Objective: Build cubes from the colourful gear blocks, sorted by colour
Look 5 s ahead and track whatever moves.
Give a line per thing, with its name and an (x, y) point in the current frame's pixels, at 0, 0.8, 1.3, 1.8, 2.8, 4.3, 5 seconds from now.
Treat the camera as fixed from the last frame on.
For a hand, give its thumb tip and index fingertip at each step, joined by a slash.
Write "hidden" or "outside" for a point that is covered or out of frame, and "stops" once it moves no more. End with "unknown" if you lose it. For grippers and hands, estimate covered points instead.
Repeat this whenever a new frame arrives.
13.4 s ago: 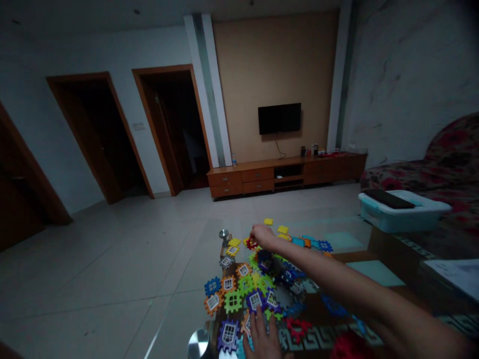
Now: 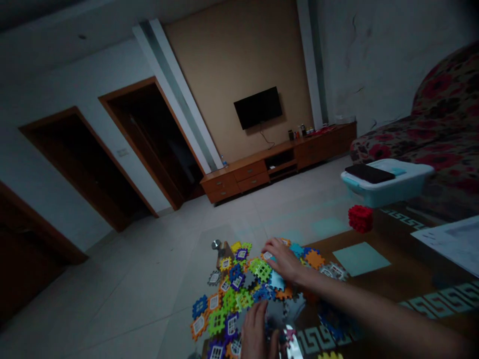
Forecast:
yellow gear block: hidden hidden (304, 280) (327, 323) hidden hidden hidden
yellow gear block: hidden hidden hidden hidden hidden (311, 287) outside
yellow gear block: hidden hidden hidden hidden hidden (246, 307) (251, 291)

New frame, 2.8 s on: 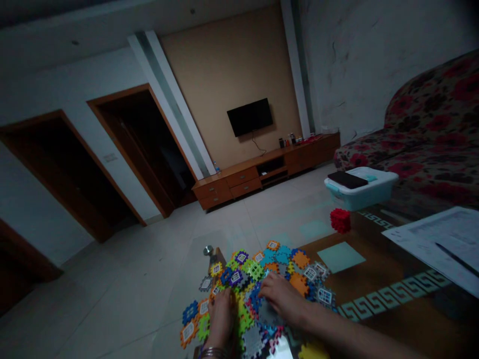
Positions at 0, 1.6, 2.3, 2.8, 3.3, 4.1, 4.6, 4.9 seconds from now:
yellow gear block: hidden (295, 283) (311, 350) hidden hidden hidden hidden hidden
yellow gear block: hidden (236, 307) (242, 291) (246, 281) hidden hidden hidden hidden
yellow gear block: hidden hidden hidden hidden (284, 263) (305, 271) hidden hidden
right hand: (268, 301)/(261, 304) (302, 281)/(298, 281) (325, 355)/(308, 335) (300, 268)/(295, 272) (292, 275)/(281, 260) (309, 285)/(301, 268) outside/(300, 341) outside/(297, 321)

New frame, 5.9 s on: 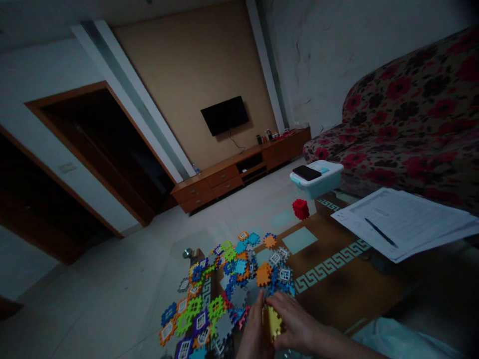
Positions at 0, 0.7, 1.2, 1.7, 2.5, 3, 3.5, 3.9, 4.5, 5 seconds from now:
stack of yellow gear blocks: (272, 322) (271, 323) (280, 316) (288, 308) (315, 226) (314, 216) (314, 217) (315, 218) (313, 215) (312, 216)
left hand: (274, 344)/(263, 295) (273, 353)/(249, 305) unknown
right hand: (277, 358)/(263, 308) (291, 344)/(276, 294) unknown

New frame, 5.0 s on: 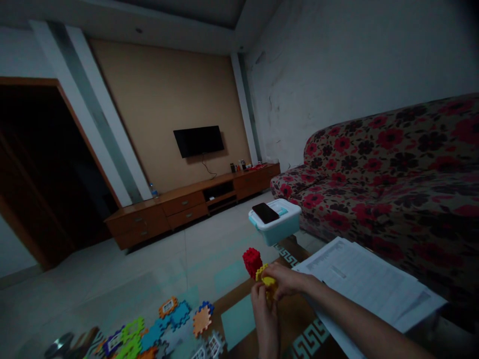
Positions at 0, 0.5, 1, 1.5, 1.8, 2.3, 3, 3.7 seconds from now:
stack of yellow gear blocks: (266, 279) (270, 289) (270, 287) (267, 290) (269, 288) (271, 280) (272, 282) (270, 284)
left hand: (272, 303)/(270, 288) (273, 308)/(262, 284) (271, 307)/(265, 286) (270, 305)/(258, 284) (268, 306)/(260, 285) (272, 305)/(260, 281) stops
right hand: (276, 306)/(260, 279) (276, 292)/(265, 276) (269, 273)/(263, 274) (281, 286)/(268, 284) (288, 298)/(272, 282) (282, 293)/(274, 272) (281, 299)/(270, 270) (280, 301)/(263, 270)

